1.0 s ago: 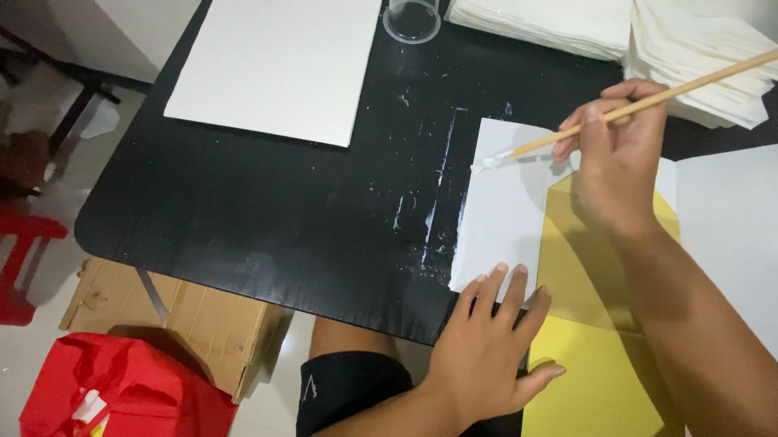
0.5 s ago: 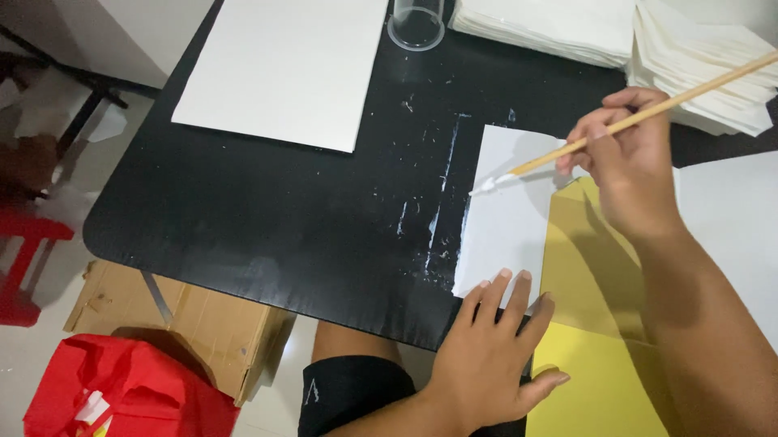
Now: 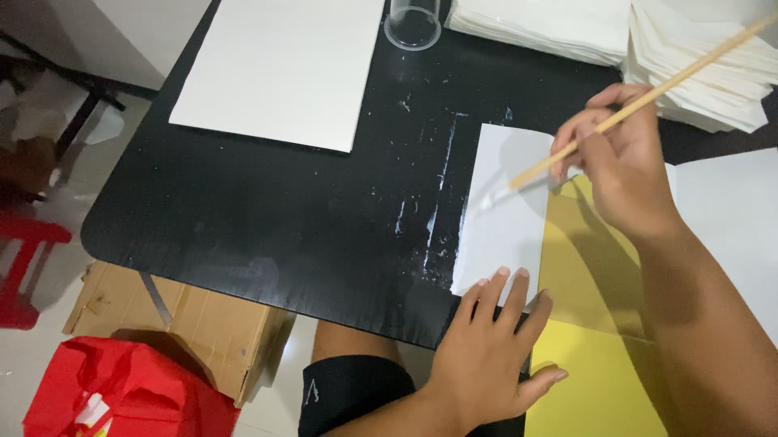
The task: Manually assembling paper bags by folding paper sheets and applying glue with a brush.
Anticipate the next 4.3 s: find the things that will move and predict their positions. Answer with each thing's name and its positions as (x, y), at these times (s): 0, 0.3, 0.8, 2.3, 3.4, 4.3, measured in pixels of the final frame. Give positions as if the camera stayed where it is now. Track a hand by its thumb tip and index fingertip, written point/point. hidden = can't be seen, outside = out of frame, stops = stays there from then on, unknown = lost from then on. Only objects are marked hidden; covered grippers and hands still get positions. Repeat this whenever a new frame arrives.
wooden glue brush: (632, 108) (641, 95) (630, 82) (628, 70) outside (657, 131)
left hand: (568, 373)/(546, 299) (568, 373)/(546, 299) (566, 374)/(546, 300) (586, 381)/(565, 304) (587, 389)/(582, 315) (579, 380)/(563, 302)
right hand: (583, 126)/(597, 113) (593, 102)/(608, 97) (590, 91)/(605, 82) (586, 77)/(598, 71) outside (591, 150)/(616, 125)

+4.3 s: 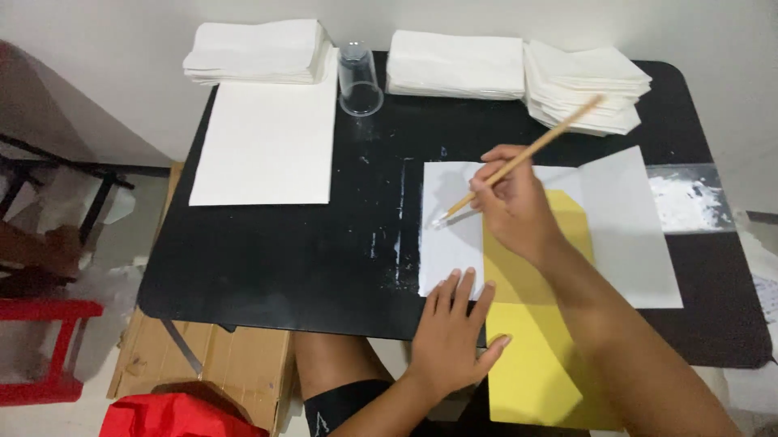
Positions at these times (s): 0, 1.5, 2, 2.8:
wooden glue brush: (515, 161) (481, 125) (487, 112) (460, 110)
right hand: (479, 180)/(492, 161) (451, 145)/(460, 133) (458, 130)/(467, 120) (444, 111)/(455, 111)

